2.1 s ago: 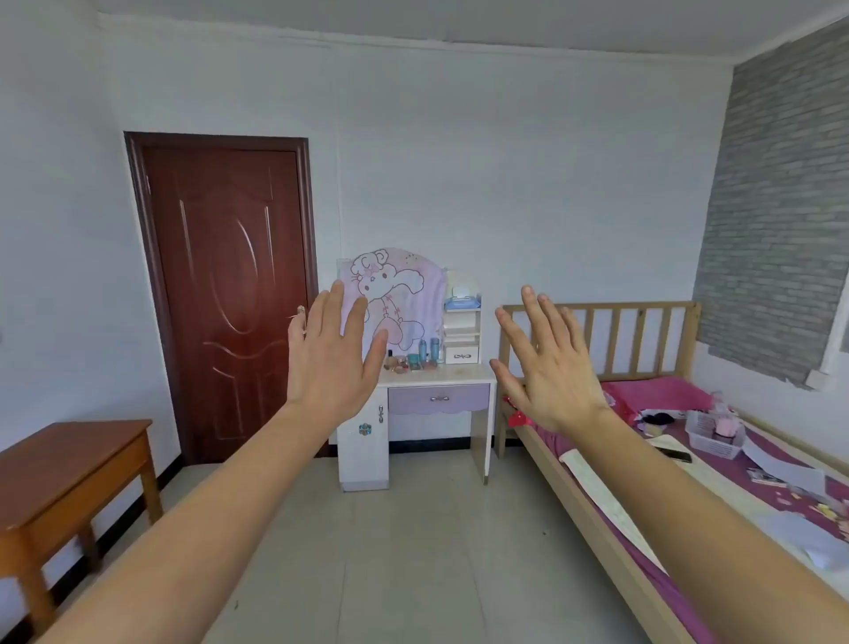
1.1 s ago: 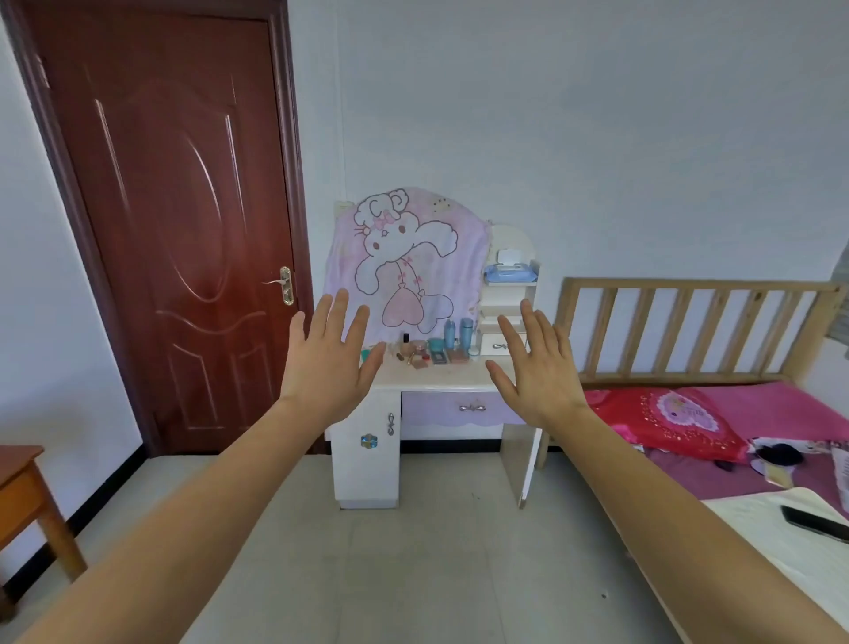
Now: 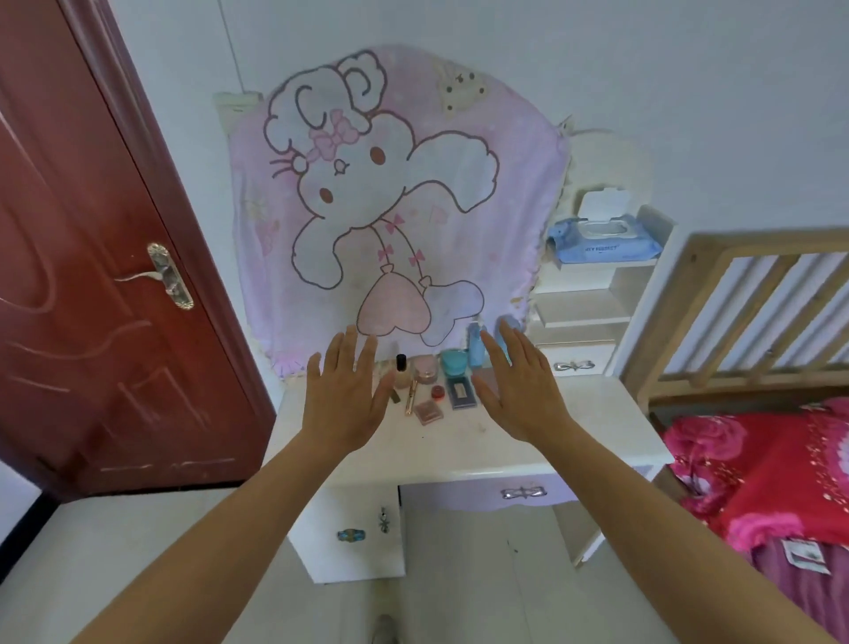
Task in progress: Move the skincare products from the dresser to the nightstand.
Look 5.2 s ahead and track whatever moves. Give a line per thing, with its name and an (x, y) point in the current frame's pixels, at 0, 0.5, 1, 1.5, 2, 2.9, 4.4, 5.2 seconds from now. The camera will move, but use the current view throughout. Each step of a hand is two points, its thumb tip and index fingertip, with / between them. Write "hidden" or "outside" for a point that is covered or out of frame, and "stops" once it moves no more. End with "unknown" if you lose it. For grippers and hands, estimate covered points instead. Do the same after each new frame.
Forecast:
clear jar with pink lid: (424, 368) (424, 368) (424, 368) (428, 365) (385, 339) outside hidden outside
teal cream jar: (454, 363) (454, 363) (454, 363) (458, 363) (442, 336) outside hidden outside
left hand: (392, 371)/(370, 347) (413, 337)/(407, 322) (437, 370)/(431, 353) (425, 378)/(435, 355) (395, 349)/(395, 329) outside unknown
right hand: (475, 377)/(487, 334) (468, 344)/(477, 323) (452, 361)/(452, 343) (457, 369)/(454, 349) (440, 348)/(437, 325) outside unknown

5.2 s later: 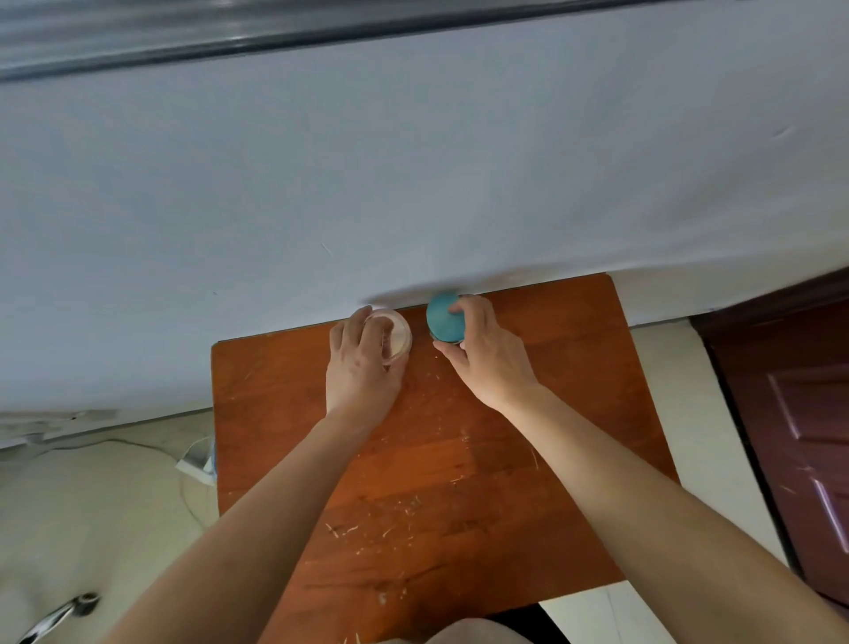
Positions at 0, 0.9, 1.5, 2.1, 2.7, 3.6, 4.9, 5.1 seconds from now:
left hand: (404, 357)/(388, 330) (576, 489)/(550, 343) unknown
right hand: (438, 341)/(459, 309) outside unknown

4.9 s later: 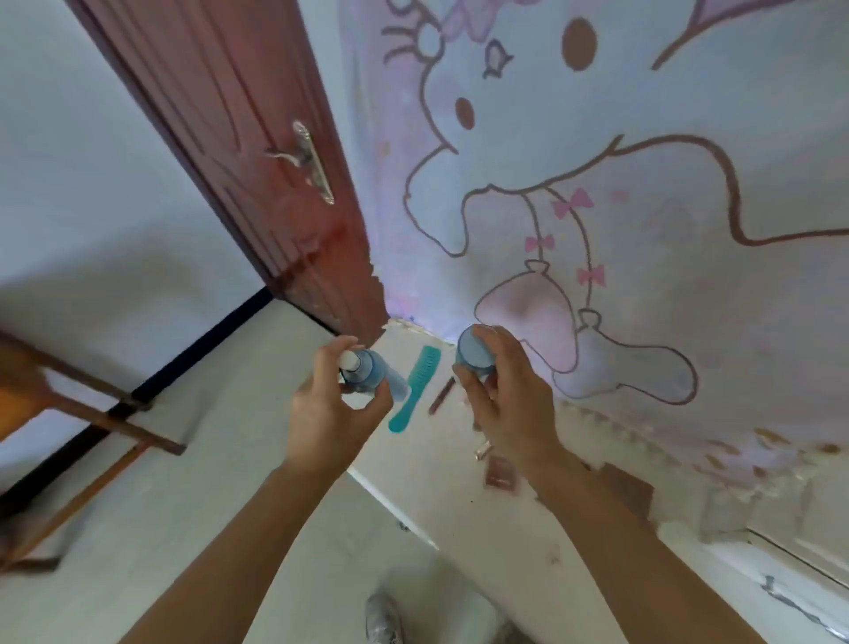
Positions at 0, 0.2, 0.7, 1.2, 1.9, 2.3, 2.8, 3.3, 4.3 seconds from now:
blue pump bottle: (369, 372) (152, 405) outside outside outside outside outside outside outside
tall blue capped bottle: (476, 352) (288, 350) outside outside outside outside outside outside outside
left hand: (386, 393)/(358, 350) (184, 417)/(125, 381) outside outside outside outside outside outside outside
right hand: (461, 368)/(474, 333) (284, 360)/(291, 318) outside outside outside outside outside outside outside

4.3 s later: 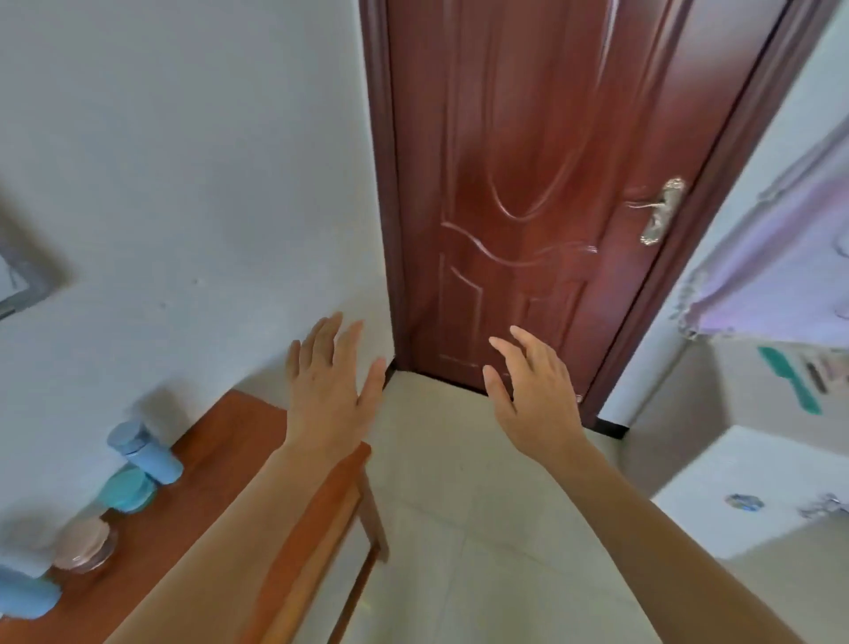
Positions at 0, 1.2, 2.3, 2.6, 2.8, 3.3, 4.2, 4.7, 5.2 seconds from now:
dark rectangular makeup case: hidden outside outside outside outside outside outside outside (57, 614)
small white jar: hidden outside outside outside outside outside outside (484, 532) (174, 484)
left hand: (376, 360)/(358, 329) outside outside outside outside outside outside outside (130, 606)/(24, 593)
right hand: (491, 368)/(496, 341) outside outside outside outside outside outside (433, 548)/(398, 501) (199, 506)/(164, 472)

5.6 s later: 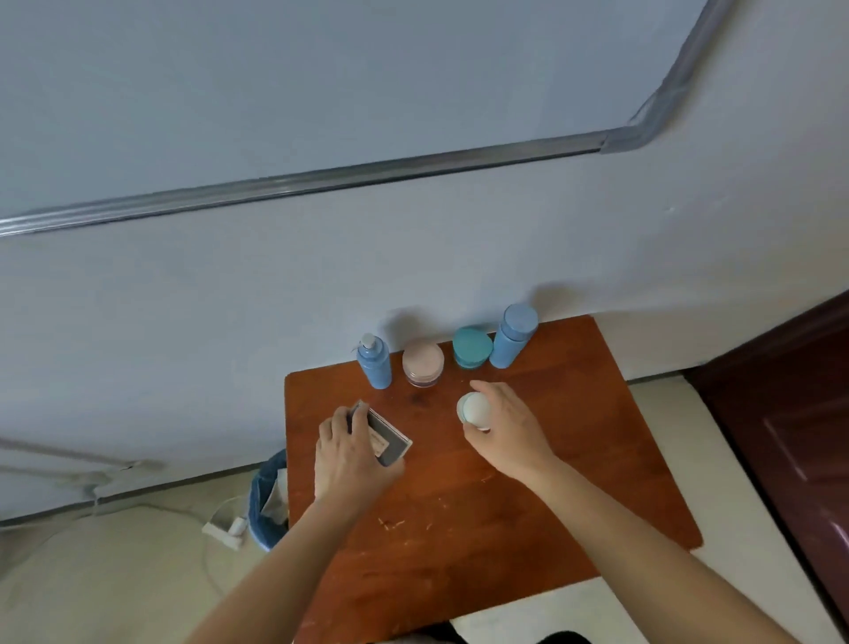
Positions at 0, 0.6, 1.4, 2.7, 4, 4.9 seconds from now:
dark rectangular makeup case: (379, 437) (363, 411) stops
small white jar: (475, 410) (436, 404) stops
left hand: (406, 452)/(361, 397) (391, 406)/(333, 392) outside unknown
right hand: (464, 423)/(471, 380) (415, 414)/(437, 380) outside unknown

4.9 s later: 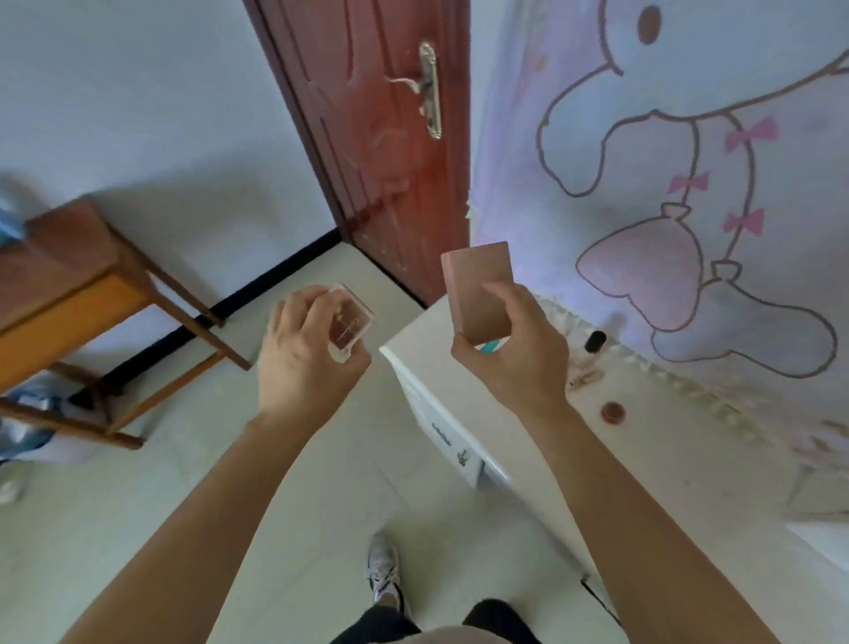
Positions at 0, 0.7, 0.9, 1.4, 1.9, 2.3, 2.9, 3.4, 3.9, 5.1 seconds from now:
small clear blush compact: (345, 319) outside outside outside outside outside outside outside hidden hidden
pink-brown rectangular palette: (480, 292) outside outside outside outside (6, 207) (19, 222) (19, 222) hidden hidden
left hand: (357, 342)/(343, 300) outside outside outside outside outside outside outside (159, 170)/(189, 140) (564, 332)/(585, 312)
right hand: (459, 340)/(489, 287) outside outside outside outside outside/(12, 205) (2, 215)/(24, 203) (55, 127)/(68, 103) (216, 245)/(248, 233) (598, 385)/(642, 385)

